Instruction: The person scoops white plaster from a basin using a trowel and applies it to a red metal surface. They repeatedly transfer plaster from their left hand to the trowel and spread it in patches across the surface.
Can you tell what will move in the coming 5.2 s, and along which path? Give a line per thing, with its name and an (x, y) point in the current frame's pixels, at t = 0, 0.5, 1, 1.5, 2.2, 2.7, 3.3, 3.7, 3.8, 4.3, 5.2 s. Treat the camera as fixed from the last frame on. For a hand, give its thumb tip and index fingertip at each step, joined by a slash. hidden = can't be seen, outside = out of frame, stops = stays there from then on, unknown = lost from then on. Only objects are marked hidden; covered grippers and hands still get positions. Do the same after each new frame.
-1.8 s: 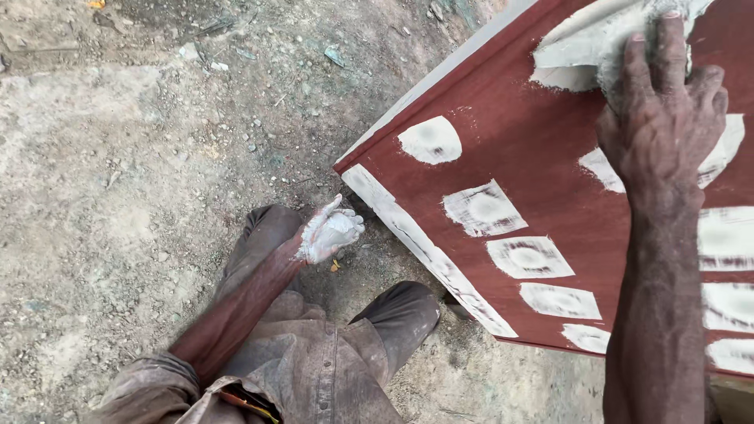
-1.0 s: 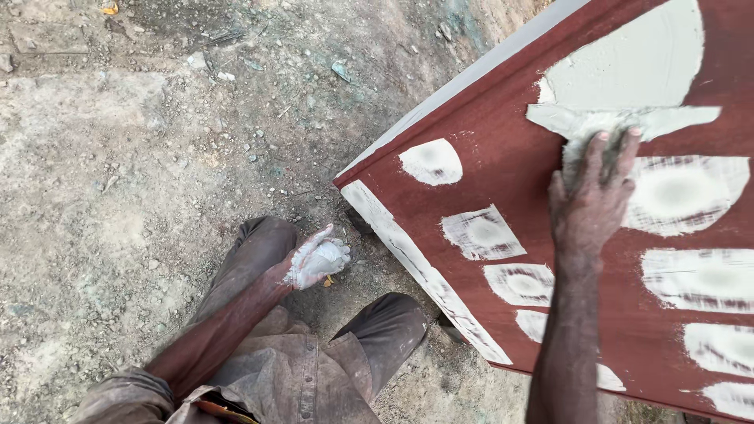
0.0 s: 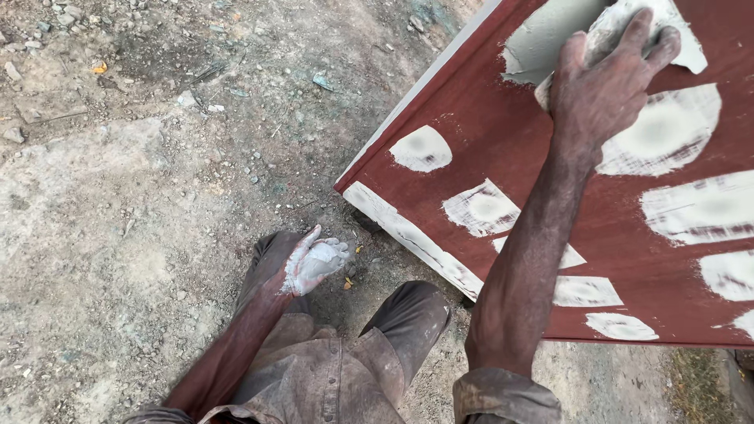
wide putty knife: (619, 33) (477, 141) (367, 254) (356, 282) (627, 142) (575, 147) (623, 156) (650, 117) (650, 120) (487, 205) (417, 254)
lump of white plaster: (319, 263) (338, 232) (356, 223) (375, 215) (326, 247) (315, 256) (328, 261) (326, 262) (326, 262) (360, 228) (378, 239)
left hand: (329, 207)/(356, 223) (340, 170)/(377, 193) (329, 173)/(376, 176) (382, 160)/(411, 196) (336, 194)/(361, 219) (326, 203)/(350, 227) (346, 208)/(370, 232) (342, 211)/(366, 235) (343, 210)/(370, 234) (380, 185)/(402, 200) (386, 182)/(418, 207)
right hand: (578, 62)/(644, 22) (450, 164)/(489, 136) (365, 297)/(380, 254) (363, 312)/(367, 272) (592, 155)/(669, 138) (516, 150)/(575, 155) (576, 174)/(630, 168) (610, 126)/(684, 112) (601, 134)/(674, 117) (468, 229)/(488, 213) (391, 293)/(419, 252)

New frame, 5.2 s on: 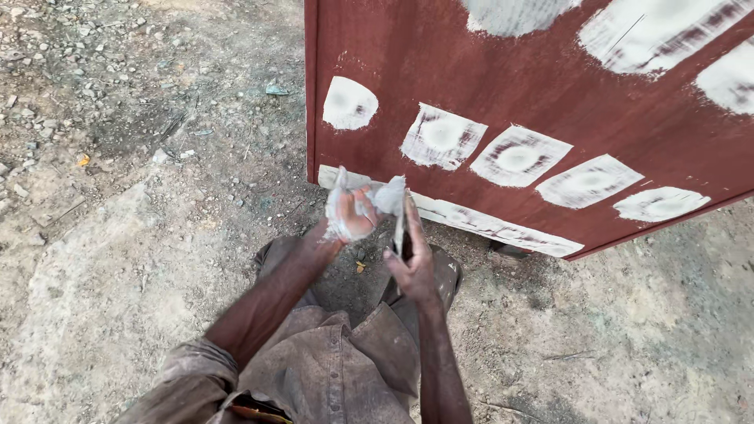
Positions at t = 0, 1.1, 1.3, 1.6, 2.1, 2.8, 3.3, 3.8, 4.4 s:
wide putty knife: (401, 212) (454, 238) (554, 162) (653, 46) (644, 40) (558, 138) (398, 222) (353, 299) (350, 344)
lump of white plaster: (356, 212) (340, 198) (337, 225) (335, 250) (325, 268) (353, 246) (375, 213) (363, 263) (359, 298)
left hand: (336, 154)/(386, 167) (329, 144)/(367, 170) (333, 177)/(367, 197) (335, 200)/(373, 218) (329, 219)/(361, 239) (350, 197)/(380, 206) (348, 174)/(404, 172) (333, 240)/(369, 238) (347, 271)/(373, 279)
right hand: (388, 259)/(403, 210) (472, 260)/(454, 248) (552, 189)/(562, 161) (618, 78)/(708, 23) (593, 77)/(669, 36) (535, 174)/(567, 143) (398, 262)/(410, 219) (364, 332)/(372, 288) (346, 327)/(349, 307)

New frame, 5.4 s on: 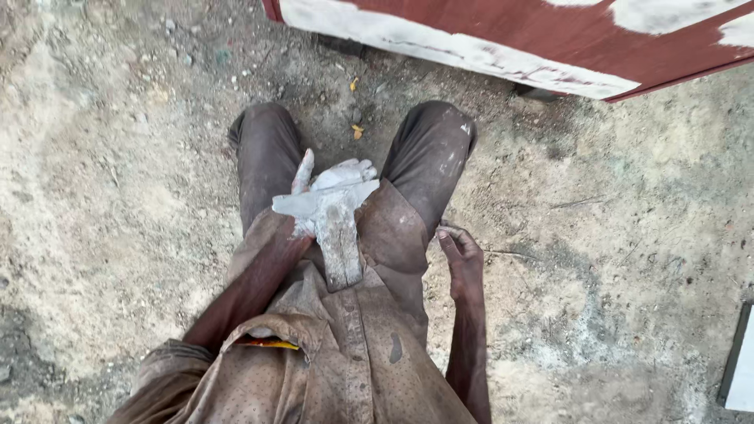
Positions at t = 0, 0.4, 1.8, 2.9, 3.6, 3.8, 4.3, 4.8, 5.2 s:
wide putty knife: (333, 218) (316, 178) outside outside (422, 93) (446, 86) (610, 86) outside outside
lump of white plaster: (336, 180) (322, 147) (319, 114) (372, 44) (360, 12) (402, 38) (334, 62) (298, 121) (300, 128)
left hand: (305, 154)/(361, 159) (278, 110)/(348, 111) (283, 47)/(350, 54) outside outside outside outside/(378, 11) (280, 59)/(330, 84) (275, 58)/(323, 75)
right hand: (436, 235)/(439, 225) (312, 223)/(320, 169) outside (591, 23)/outside (417, 130)/(439, 73) (430, 136)/(450, 80) (626, 118)/(595, 105) outside outside

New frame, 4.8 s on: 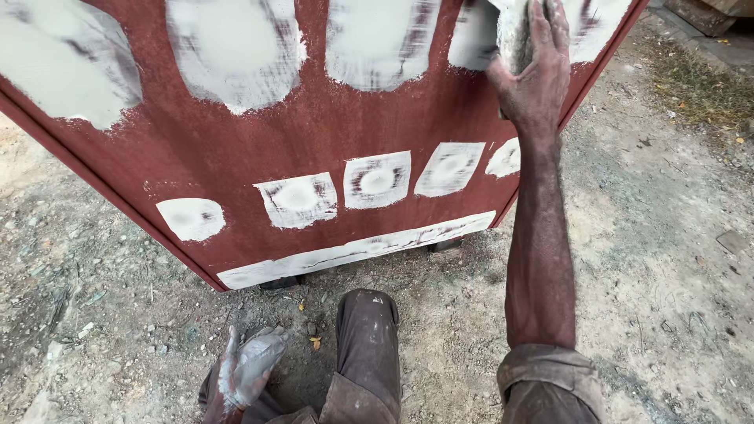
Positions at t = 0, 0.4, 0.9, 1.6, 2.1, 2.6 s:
wide putty knife: (512, 29) (516, 19) (480, 112) (536, 41) (451, 197) (292, 390)
lump of white plaster: (256, 360) (261, 365) (270, 363) (268, 369) (287, 328) (285, 360)
left hand: (228, 319)/(277, 317) (226, 319)/(272, 313) (237, 320)/(277, 314) (250, 317)/(284, 314) (264, 293)/(299, 282) (252, 364)/(295, 341)
right hand: (503, 60)/outside (494, 63)/(536, 6) (462, 148)/(491, 108) (519, 83)/(555, 31) (460, 231)/(458, 191) outside/(300, 371)

